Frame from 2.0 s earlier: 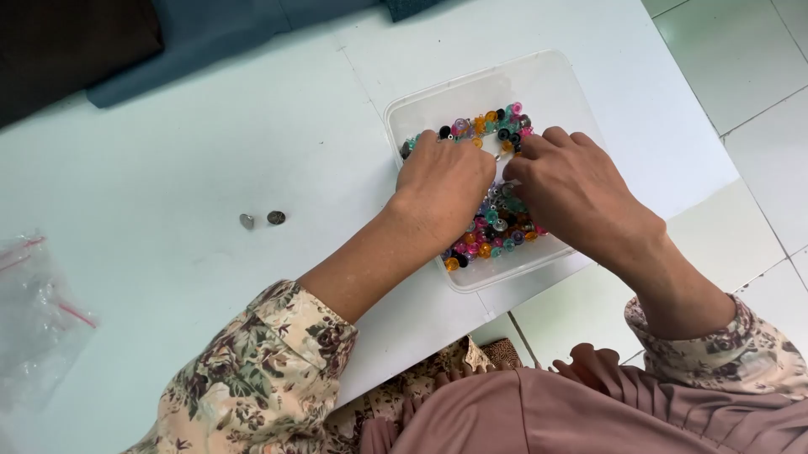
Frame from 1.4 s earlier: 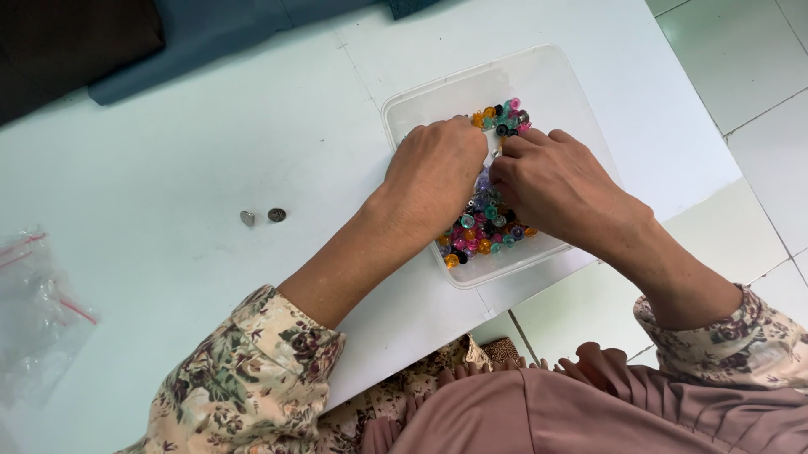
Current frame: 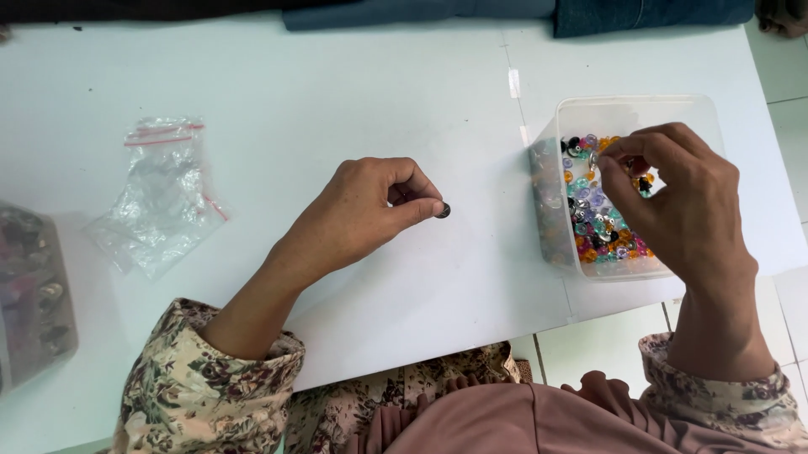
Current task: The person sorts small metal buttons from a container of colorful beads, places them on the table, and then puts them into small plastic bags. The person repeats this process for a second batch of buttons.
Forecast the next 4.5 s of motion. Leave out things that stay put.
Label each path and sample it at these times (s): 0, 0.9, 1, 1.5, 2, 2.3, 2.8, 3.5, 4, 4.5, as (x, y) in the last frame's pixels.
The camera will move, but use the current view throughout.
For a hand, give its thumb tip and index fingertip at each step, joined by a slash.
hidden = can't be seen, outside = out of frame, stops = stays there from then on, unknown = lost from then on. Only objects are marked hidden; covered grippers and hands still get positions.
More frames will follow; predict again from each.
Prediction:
small metal button: (443, 209) (415, 204) (412, 203) (400, 200) stops
small metal button: hidden hidden hidden hidden hidden hidden hidden (570, 190) (432, 236) (395, 228)
small metal button: hidden hidden hidden hidden hidden hidden hidden (576, 198) (464, 258) (413, 228)
left hand: (437, 206)/(435, 213) (493, 186)/(497, 179) (553, 186)/(562, 181) (535, 170)/(557, 193) (536, 184)/(543, 189) (535, 183)/(544, 186) (586, 158)/(591, 160) (571, 188)/(562, 193) (426, 230)/(427, 237) (391, 221)/(384, 211)
right hand: (606, 160)/(609, 157) (542, 212)/(538, 197) (596, 184)/(587, 176) (632, 209)/(618, 209) (589, 208)/(576, 202) (596, 197)/(598, 195) (616, 199)/(603, 190) (597, 190)/(581, 195) (473, 255)/(461, 254) (427, 229)/(420, 216)

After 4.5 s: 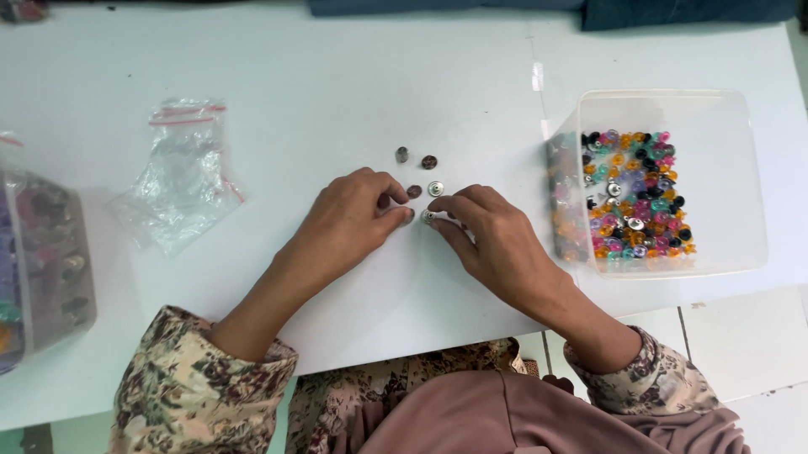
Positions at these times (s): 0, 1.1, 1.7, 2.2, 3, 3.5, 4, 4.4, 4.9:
small metal button: (409, 216) (395, 204) stops
small metal button: hidden hidden hidden hidden (607, 184) (603, 179) (530, 204) (422, 240) (406, 239)
small metal button: hidden hidden hidden hidden hidden hidden (578, 188) (467, 249) (424, 229)
left hand: (405, 208)/(398, 199) (551, 189)/(568, 192) (547, 162)/(565, 180) (600, 171)/(594, 183) (594, 181)/(594, 181) (590, 176)/(591, 176) (519, 200)/(521, 203) (416, 238)/(418, 238) (401, 215)/(403, 206)
right hand: (440, 218)/(434, 204) (647, 202)/(635, 201) (636, 202)/(620, 206) (640, 203)/(625, 190) (559, 200)/(575, 200) (548, 199)/(561, 198) (588, 182)/(583, 189) (475, 244)/(472, 240) (452, 246)/(448, 234)

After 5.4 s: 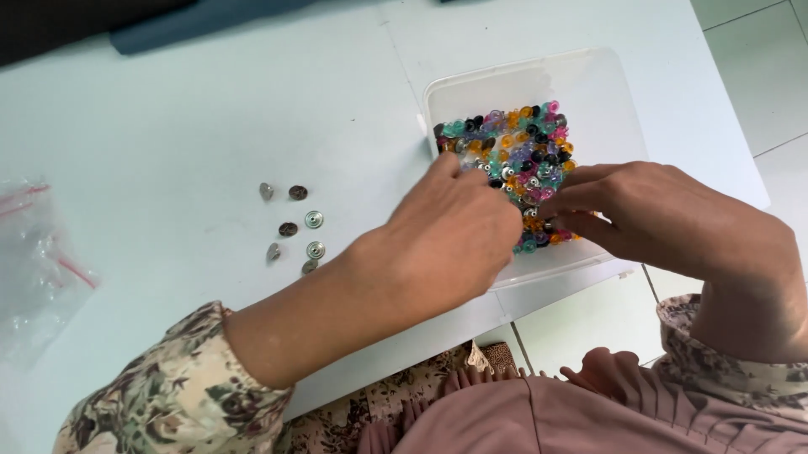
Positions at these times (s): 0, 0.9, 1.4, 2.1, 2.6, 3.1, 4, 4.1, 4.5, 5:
small metal button: hidden hidden hidden (516, 173) (519, 173) (510, 197) (500, 204) (499, 205) stops
left hand: (505, 249)/(471, 268) (467, 183)/(477, 190) (511, 189)/(522, 164) (509, 165)/(505, 166) (506, 166)/(501, 169) (495, 194)/(487, 199) (488, 201)/(481, 206) (485, 201)/(480, 208) (486, 202)/(480, 209) (482, 211)/(478, 216)
right hand: (564, 229)/(543, 216) (516, 193)/(525, 201) (533, 178)/(529, 176) (518, 211)/(514, 212) (526, 190)/(524, 192) (532, 182)/(520, 193) (544, 189)/(531, 197) (538, 186)/(522, 185) (519, 194)/(512, 184) (518, 208)/(503, 213)

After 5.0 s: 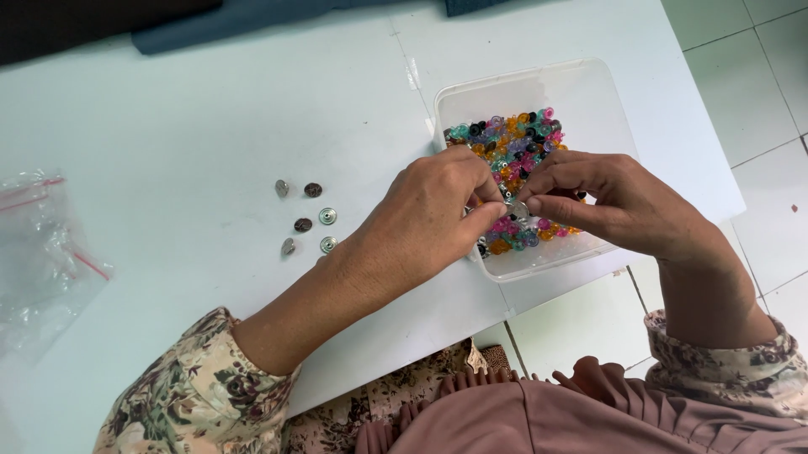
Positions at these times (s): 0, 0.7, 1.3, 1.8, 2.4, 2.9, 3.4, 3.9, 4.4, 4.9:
small metal button: (506, 208) (331, 307) (331, 296) stops
small metal button: (520, 209) (364, 281) stops
small clear zip bag with red seal: hidden hidden hidden (49, 293) (10, 339) (174, 249) (244, 190) (254, 215) (250, 222) (228, 205)
left hand: (499, 207)/(495, 212) (306, 327)/(303, 318) (240, 321)/(237, 305) (56, 351)/(43, 339) outside/(109, 363) (159, 210)/(185, 194) (257, 188)/(246, 187) (305, 247)/(260, 155) (298, 237)/(273, 171) (266, 221)/(241, 165)
right hand: (531, 205)/(515, 211) (364, 293)/(354, 283) (334, 291)/(318, 278) (93, 289)/(47, 258) (73, 310)/(47, 311) (251, 257)/(222, 244) (289, 200)/(277, 176) (291, 229)/(288, 224) (285, 234)/(256, 217) (314, 204)/(311, 171)

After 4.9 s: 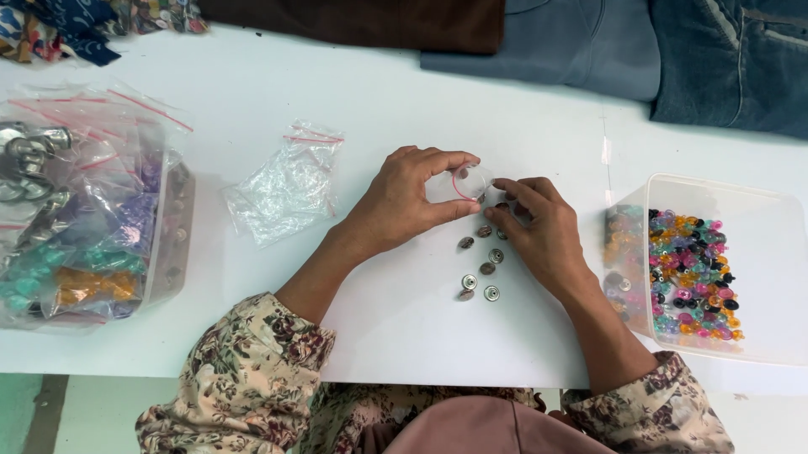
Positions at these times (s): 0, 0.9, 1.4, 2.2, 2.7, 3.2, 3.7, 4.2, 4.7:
small metal button: (502, 233) (502, 233) (502, 233) (486, 229) (493, 211) (492, 202) hidden hidden hidden
small clear zip bag with red seal: (460, 185) (464, 202) (465, 205) (460, 195) (461, 199) (465, 203) (466, 207) (443, 167) (451, 183)
left hand: (474, 208)/(474, 162) (482, 228)/(481, 177) (483, 232)/(481, 181) (476, 220)/(476, 168) (476, 224)/(475, 173) (481, 229)/(480, 178) (481, 232)/(481, 181) (460, 193)/(458, 143) (469, 210)/(469, 164)
right hand: (490, 213)/(498, 188) (502, 203)/(500, 189) (506, 203)/(505, 187) (493, 236)/(488, 221) (500, 215)/(494, 204) (506, 202)/(505, 187) (502, 207)/(498, 192) (489, 261)/(476, 234) (475, 240)/(463, 228)

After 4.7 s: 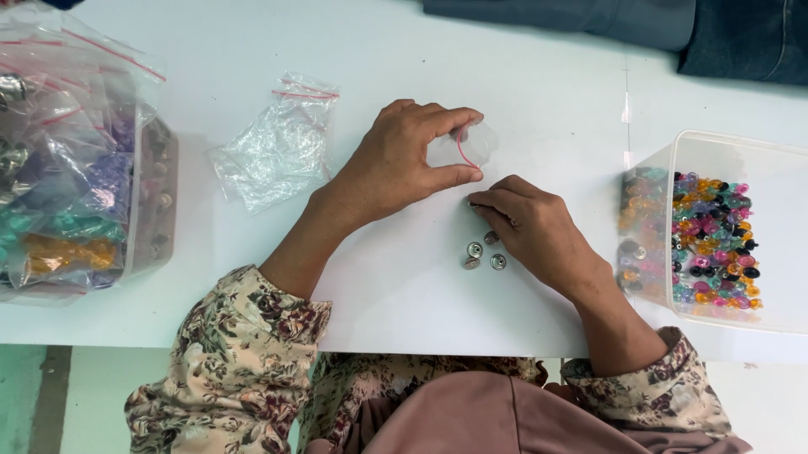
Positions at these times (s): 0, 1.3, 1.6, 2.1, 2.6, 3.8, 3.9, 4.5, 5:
small metal button: (475, 250) (475, 250) (475, 250) (475, 250) (475, 250) (509, 176) (507, 178) hidden hidden
small clear zip bag with red seal: (460, 146) (468, 163) (472, 167) (473, 171) (452, 138) (475, 175) (476, 175) (477, 178) (454, 141)
left hand: (479, 177)/(480, 125) (485, 191)/(484, 134) (487, 196)/(488, 139) (489, 198)/(490, 144) (471, 165)/(472, 113) (490, 206)/(494, 146) (489, 206)/(495, 146) (490, 205)/(497, 148) (472, 172)/(474, 120)
right hand: (484, 210)/(471, 197) (495, 191)/(491, 182) (520, 165)/(514, 153) (518, 172)/(511, 163) (494, 239)/(481, 221) (520, 174)/(516, 165) (518, 175)/(515, 166) (523, 175)/(518, 162) (502, 246)/(496, 235)

